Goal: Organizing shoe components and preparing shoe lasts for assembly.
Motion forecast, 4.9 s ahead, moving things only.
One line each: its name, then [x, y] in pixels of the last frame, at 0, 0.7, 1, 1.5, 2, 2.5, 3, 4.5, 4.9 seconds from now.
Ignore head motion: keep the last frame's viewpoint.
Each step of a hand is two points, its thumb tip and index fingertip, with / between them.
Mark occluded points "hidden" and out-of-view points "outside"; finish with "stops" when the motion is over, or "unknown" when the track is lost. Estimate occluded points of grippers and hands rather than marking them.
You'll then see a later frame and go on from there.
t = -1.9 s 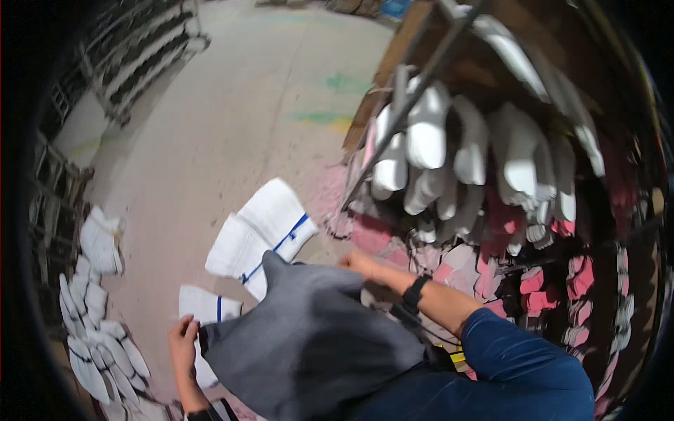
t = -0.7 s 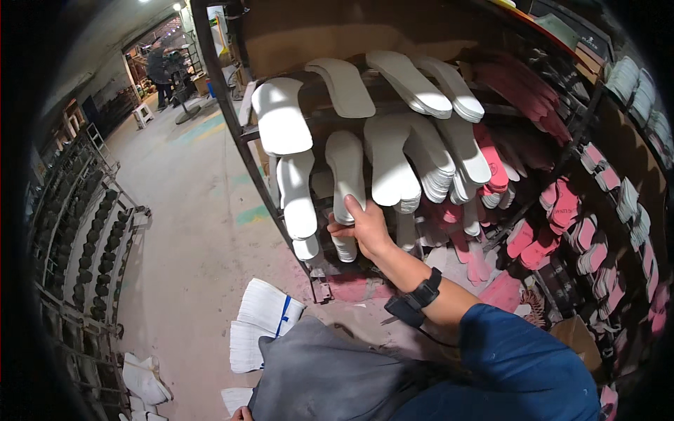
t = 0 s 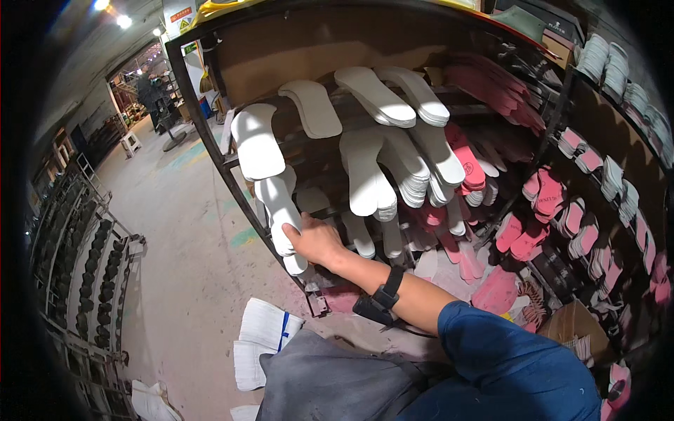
small stack of white insoles: [280, 210] [286, 232] [350, 238] [494, 195] [469, 157] [454, 147] [460, 148] hidden hidden
small stack of white insoles: [271, 206] [279, 231] [346, 242] [505, 197] [475, 161] [455, 153] [460, 154] hidden hidden
large black scissors: hidden hidden hidden [410, 316] [410, 316] [410, 316] [410, 316] [437, 307] [410, 318]
left hand: outside outside outside outside outside outside outside [270, 382]/[270, 382] [288, 386]/[285, 387]
right hand: [286, 226]/[307, 217] [300, 261]/[303, 245] [408, 293]/[400, 257] [526, 226]/[517, 206] [490, 171]/[491, 158] [461, 159]/[474, 146] [464, 149]/[479, 141] [427, 321]/[428, 312] [397, 339]/[392, 327]

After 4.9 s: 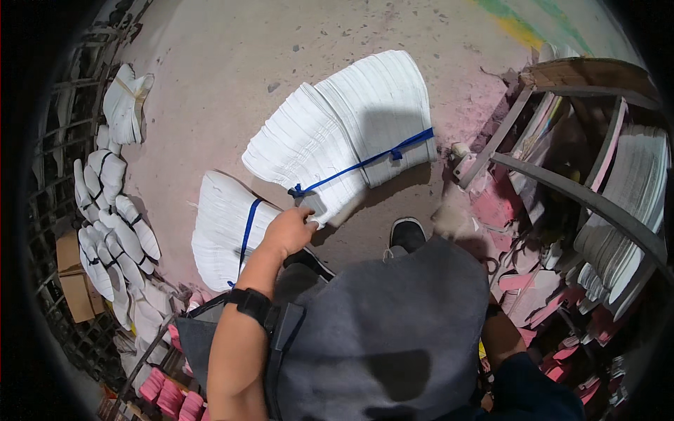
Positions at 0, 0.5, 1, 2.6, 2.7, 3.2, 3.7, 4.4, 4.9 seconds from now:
large black scissors: [473, 251] [445, 224] [446, 227] [335, 174] [302, 167] [277, 268] [263, 264] [325, 261] [325, 261]
thick stack of white insoles: [256, 229] [256, 229] [256, 229] [256, 229] [256, 229] [256, 229] [256, 229] [220, 218] [215, 218]
blue strap: [247, 234] [247, 234] [247, 234] [247, 234] [254, 237] [255, 247] [261, 178] stops
left hand: [316, 226]/[311, 213] [330, 213]/[324, 185] [348, 204]/[340, 190] [235, 248]/[232, 239] [253, 261]/[242, 251] [251, 266]/[256, 270] [238, 271]/[246, 279] [244, 241]/[239, 241] [246, 242]/[238, 238]
right hand: [451, 265]/[460, 247] [459, 243]/[459, 229] [442, 250]/[450, 228] [330, 205]/[346, 177] [292, 209]/[320, 167] [265, 282]/[288, 271] [251, 275]/[274, 271] [282, 217]/[280, 201] [260, 197]/[263, 188]

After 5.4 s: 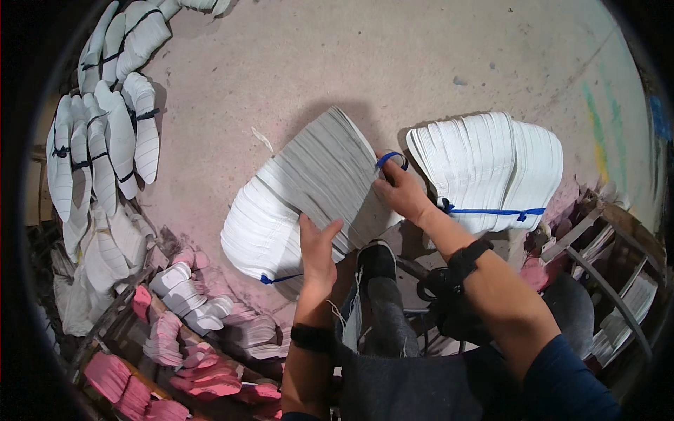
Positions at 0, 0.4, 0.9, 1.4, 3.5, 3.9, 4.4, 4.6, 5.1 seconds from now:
left hand: [339, 222]/[317, 202] [347, 233]/[319, 206] outside/[243, 316] unknown
right hand: [376, 184]/[377, 156] [376, 217]/[389, 161] unknown

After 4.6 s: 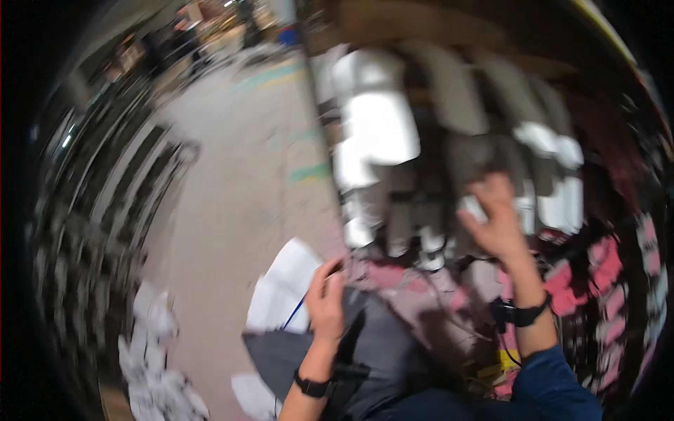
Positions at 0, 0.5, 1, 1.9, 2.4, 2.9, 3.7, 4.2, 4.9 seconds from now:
thick stack of white insoles: [256, 396] [256, 396] [256, 396] [256, 396] [254, 393] [249, 389] [183, 349] [386, 331] [456, 247]
blue strap: hidden [250, 369] [285, 391] outside [266, 351] [266, 351] hidden hidden hidden
left hand: [337, 276]/[338, 262] [209, 359]/[208, 354] [283, 404]/[281, 404] outside [265, 406]/[265, 408] [270, 400]/[270, 400] [222, 395]/[217, 388] [363, 359]/[346, 324] [422, 253]/[406, 217]
right hand: [465, 215]/[472, 190] [380, 279]/[373, 265] [263, 313]/[257, 305] [267, 361]/[266, 358] [269, 370]/[262, 363] [272, 385]/[256, 369] [214, 380]/[187, 333] [418, 375]/[396, 336] [507, 283]/[460, 265]

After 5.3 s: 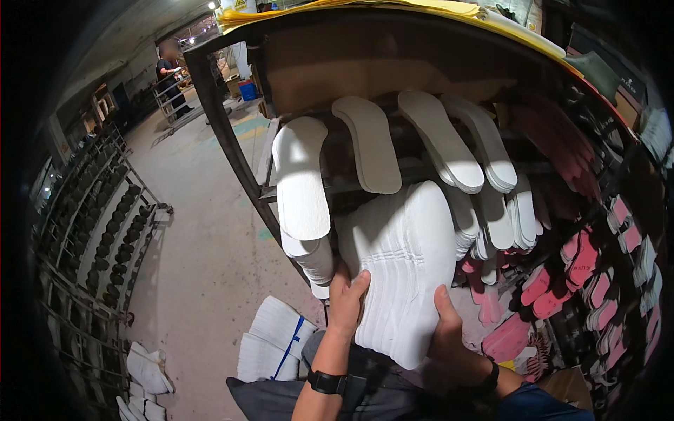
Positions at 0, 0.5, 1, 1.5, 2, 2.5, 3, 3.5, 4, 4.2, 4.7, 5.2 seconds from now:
thick stack of white insoles: [398, 272] [391, 262] [387, 251] [378, 241] [377, 237] [360, 234] [367, 230] [367, 228] [367, 236] stops
thin stack of white insoles: [371, 144] [371, 144] [371, 144] [371, 144] [371, 144] [371, 144] [371, 144] [371, 144] [371, 144] [371, 144] [356, 134] [302, 130]
left hand: [365, 273]/[360, 258] [361, 253]/[355, 248] [358, 237]/[350, 230] [351, 221]/[351, 212] [349, 208]/[347, 196] [329, 209]/[338, 202] [347, 205]/[366, 197] [340, 211]/[355, 206] [358, 300]/[356, 277] [326, 348]/[330, 333] [255, 374]/[260, 366] [252, 382]/[260, 378]
right hand: [441, 286]/[401, 280] [435, 252]/[398, 253] [412, 219]/[384, 224] [387, 186]/[368, 201] [392, 183]/[373, 187] [362, 184]/[352, 188] [384, 190]/[364, 197] [387, 192]/[370, 195] [426, 271]/[426, 238] [511, 231]/[504, 207] [340, 156]/[359, 117] [299, 166]/[319, 134]

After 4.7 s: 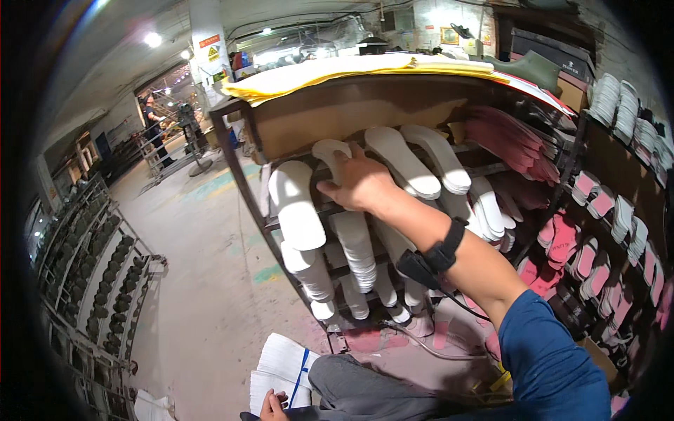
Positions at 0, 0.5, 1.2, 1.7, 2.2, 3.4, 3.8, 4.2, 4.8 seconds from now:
thin stack of white insoles: [339, 168] [296, 169] [294, 189] [330, 145] [475, 155] hidden hidden hidden hidden
thin stack of white insoles: [296, 205] [296, 205] [296, 201] [331, 156] [476, 162] hidden hidden hidden hidden
left hand: [271, 396]/[274, 390] [268, 406]/[275, 402] [280, 407]/[276, 399] [285, 405]/[281, 398] [289, 410]/[284, 404] outside outside outside [295, 396]/[289, 393]
right hand: [329, 187]/[340, 155] [298, 196]/[310, 171] [301, 228]/[298, 186] [365, 194]/[347, 152] [480, 167]/[482, 146] [304, 376]/[298, 375] [296, 356]/[296, 354] [332, 384]/[331, 383] [353, 418]/[342, 420]

